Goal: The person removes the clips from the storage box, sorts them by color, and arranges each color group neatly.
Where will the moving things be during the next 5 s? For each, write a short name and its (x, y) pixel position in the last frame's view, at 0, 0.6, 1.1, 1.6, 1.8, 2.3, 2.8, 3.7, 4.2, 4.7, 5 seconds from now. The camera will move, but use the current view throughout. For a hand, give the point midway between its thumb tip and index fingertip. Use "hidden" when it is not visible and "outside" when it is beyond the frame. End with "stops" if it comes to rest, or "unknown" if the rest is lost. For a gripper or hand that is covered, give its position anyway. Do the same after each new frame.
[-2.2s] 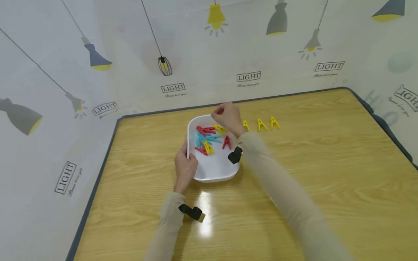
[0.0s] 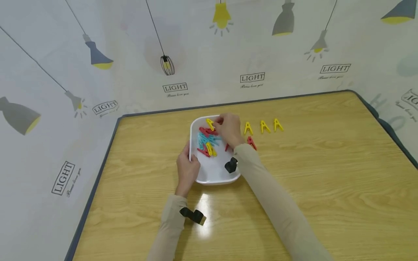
yellow clip: (210, 124) (214, 114) (237, 112) (252, 117) (261, 120) (275, 121) (288, 121) (292, 124) stops
right hand: (214, 123) (220, 117) (241, 115) (254, 119) (262, 122) (276, 124) (288, 125) (291, 121) (273, 114) (247, 114) (228, 116)

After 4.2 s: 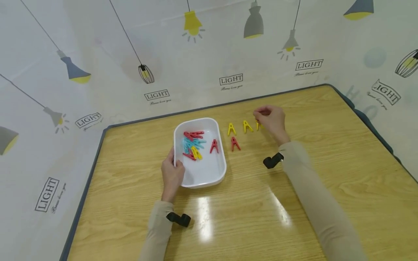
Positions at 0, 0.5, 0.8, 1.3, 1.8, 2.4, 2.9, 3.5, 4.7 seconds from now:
light blue clip: (186, 148) (186, 148) (186, 148) (186, 148) (185, 148) (183, 144) (184, 139) (188, 133) (235, 134)
right hand: (253, 114) (228, 116) (210, 119) (187, 127) (184, 137) (185, 136) (187, 129) (196, 126) (243, 136)

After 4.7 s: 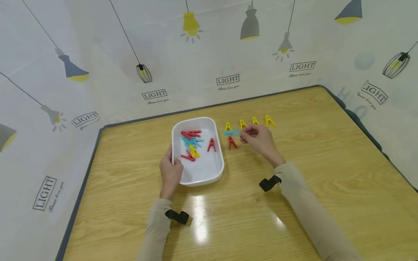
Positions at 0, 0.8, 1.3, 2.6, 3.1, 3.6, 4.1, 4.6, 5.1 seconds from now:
light blue clip: (232, 133) (239, 154) (237, 158) hidden hidden hidden (237, 157) stops
red clip: (195, 133) (195, 133) (195, 133) (195, 133) (195, 133) (195, 133) (192, 134) (186, 129) (190, 126)
right hand: (240, 134) (247, 155) (239, 165) (193, 128) (189, 124) (194, 125) (197, 131) (191, 129) (197, 126)

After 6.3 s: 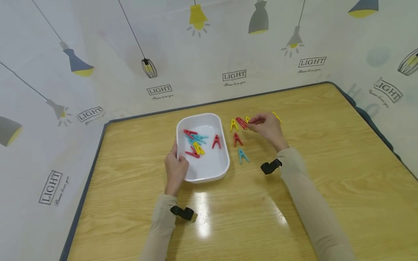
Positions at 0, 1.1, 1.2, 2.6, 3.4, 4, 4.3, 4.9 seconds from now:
red clip: (242, 123) (255, 135) stops
right hand: (247, 126) (259, 138) (259, 138) (216, 122) (199, 122) (195, 126) (197, 130) (198, 132)

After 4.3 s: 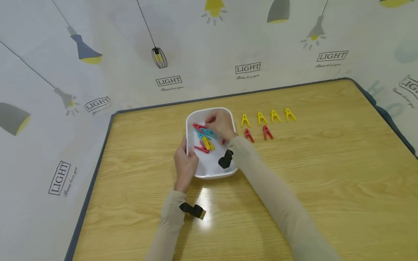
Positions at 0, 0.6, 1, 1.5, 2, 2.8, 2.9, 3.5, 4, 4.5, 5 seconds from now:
red clip: (199, 128) (200, 127) (200, 126) (199, 124) (199, 120) (211, 114) (213, 114) (231, 112) (242, 113) (252, 116) (261, 120)
right hand: (207, 124) (207, 126) (207, 126) (206, 124) (207, 120) (220, 114) (222, 114) (238, 114) (248, 116) (257, 118) (265, 123)

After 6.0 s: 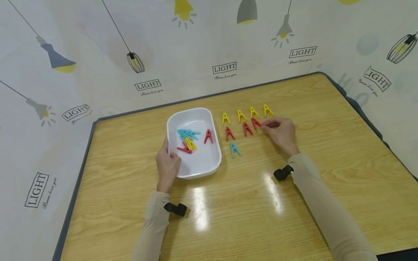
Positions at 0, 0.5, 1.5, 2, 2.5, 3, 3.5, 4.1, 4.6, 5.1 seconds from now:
right hand: (260, 126) (263, 129) (255, 121) (241, 116) (213, 109) (191, 115) (190, 121) (194, 130) (195, 130) (192, 126)

